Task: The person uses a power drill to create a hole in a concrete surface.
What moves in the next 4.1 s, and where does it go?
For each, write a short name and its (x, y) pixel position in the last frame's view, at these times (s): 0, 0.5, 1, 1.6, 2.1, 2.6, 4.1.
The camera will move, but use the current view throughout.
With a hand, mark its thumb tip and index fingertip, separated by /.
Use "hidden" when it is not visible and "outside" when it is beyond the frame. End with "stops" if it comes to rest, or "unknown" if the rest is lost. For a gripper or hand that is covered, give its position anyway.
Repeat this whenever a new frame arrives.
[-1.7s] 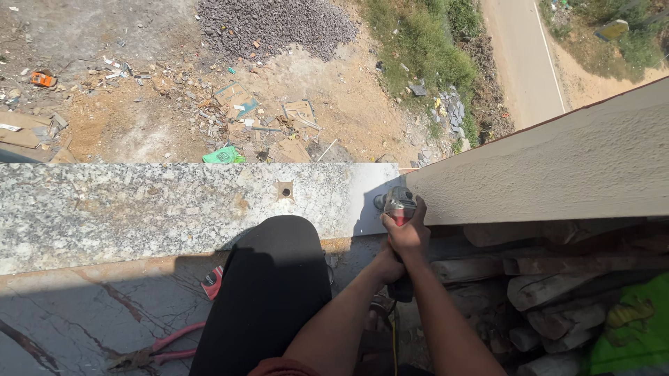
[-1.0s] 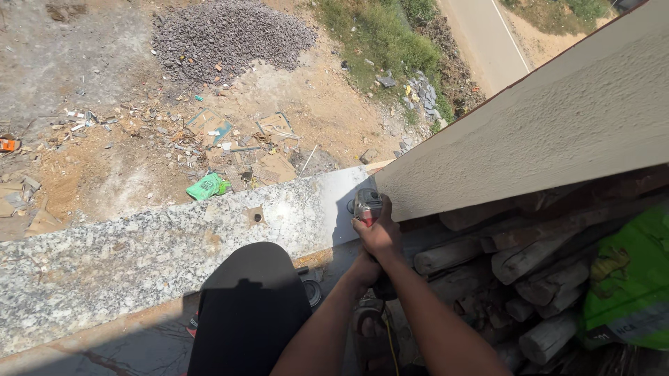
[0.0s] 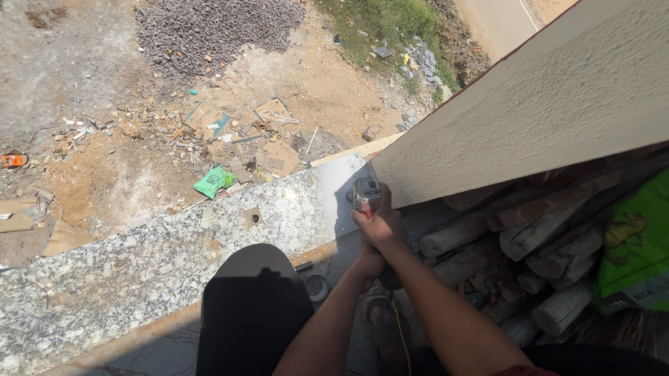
red and black angle grinder with core bit: (368, 209) (368, 208) (369, 207) (372, 205) (370, 205) (372, 205) (408, 214)
left hand: (397, 252)/(389, 234) (397, 251)/(386, 233) (397, 250)/(381, 230) (401, 250)/(382, 231) (397, 250)/(380, 232) (398, 248)/(395, 236) (435, 275)/(398, 254)
right hand: (353, 215)/(384, 184) (354, 213)/(385, 181) (354, 212)/(386, 180) (356, 211)/(388, 180) (354, 211)/(386, 179) (355, 211)/(389, 180) (398, 214)/(406, 207)

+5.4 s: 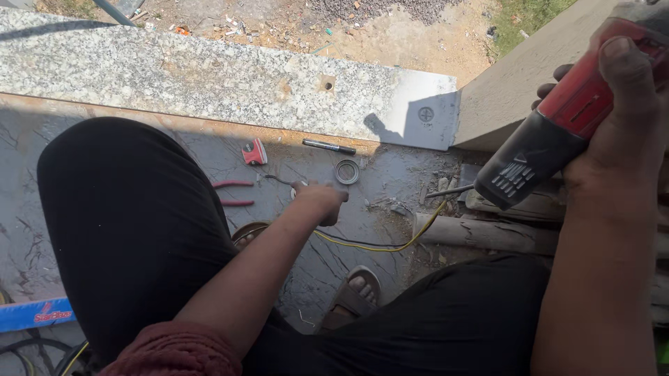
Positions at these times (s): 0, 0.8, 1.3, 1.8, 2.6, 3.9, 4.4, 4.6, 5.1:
red and black angle grinder with core bit: (585, 99) (639, 82) (611, 93) (544, 65) (469, 112) (466, 92) (449, 134) (446, 129) (427, 64)
yellow and black power cord: (371, 247) (412, 145) (329, 215) stops
left hand: (322, 215)/(342, 195) (383, 147)/(388, 144) (399, 172)/(398, 162) (518, 173)/(488, 126) (459, 166)/(433, 142) (450, 155)/(426, 118) (464, 113)/(474, 61) (470, 103)/(469, 49) (433, 94)/(430, 13)
right hand: (607, 71)/(600, 46) (638, 48)/(656, 24) (603, 60)/(608, 53) (548, 29)/(535, 31) (472, 93)/(467, 100) (485, 74)/(459, 82) (517, 121)/(428, 104) (512, 107)/(418, 98) (448, 97)/(517, 44)

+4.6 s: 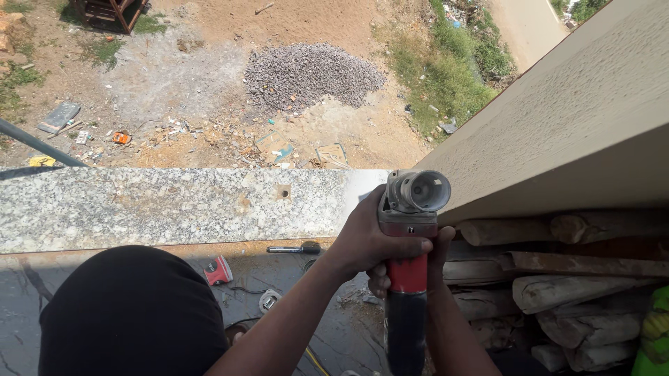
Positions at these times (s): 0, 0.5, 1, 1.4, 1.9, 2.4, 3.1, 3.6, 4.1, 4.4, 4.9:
red and black angle grinder with core bit: (409, 259) (382, 208) (360, 225) (350, 221) (353, 215) (396, 220) (423, 221) (408, 216) (403, 207) (399, 204) (395, 203)
left hand: (426, 248)/(412, 190) (391, 225)/(377, 170) (379, 225)/(391, 181) (372, 224)/(399, 190) (370, 217)/(345, 146) (396, 220)/(346, 171) (421, 295)/(404, 265) (419, 281)/(402, 258) (420, 246)/(404, 243) (419, 245)/(403, 242) (415, 239)/(408, 236)
right hand: (456, 233)/(378, 227) (406, 238)/(449, 194) (405, 249)/(459, 201) (395, 249)/(404, 246) (477, 230)/(469, 212) (399, 240)/(376, 238) (458, 207)/(418, 205) (397, 204)/(406, 206) (383, 200)/(424, 185) (381, 197)/(417, 186) (378, 197)/(411, 185)

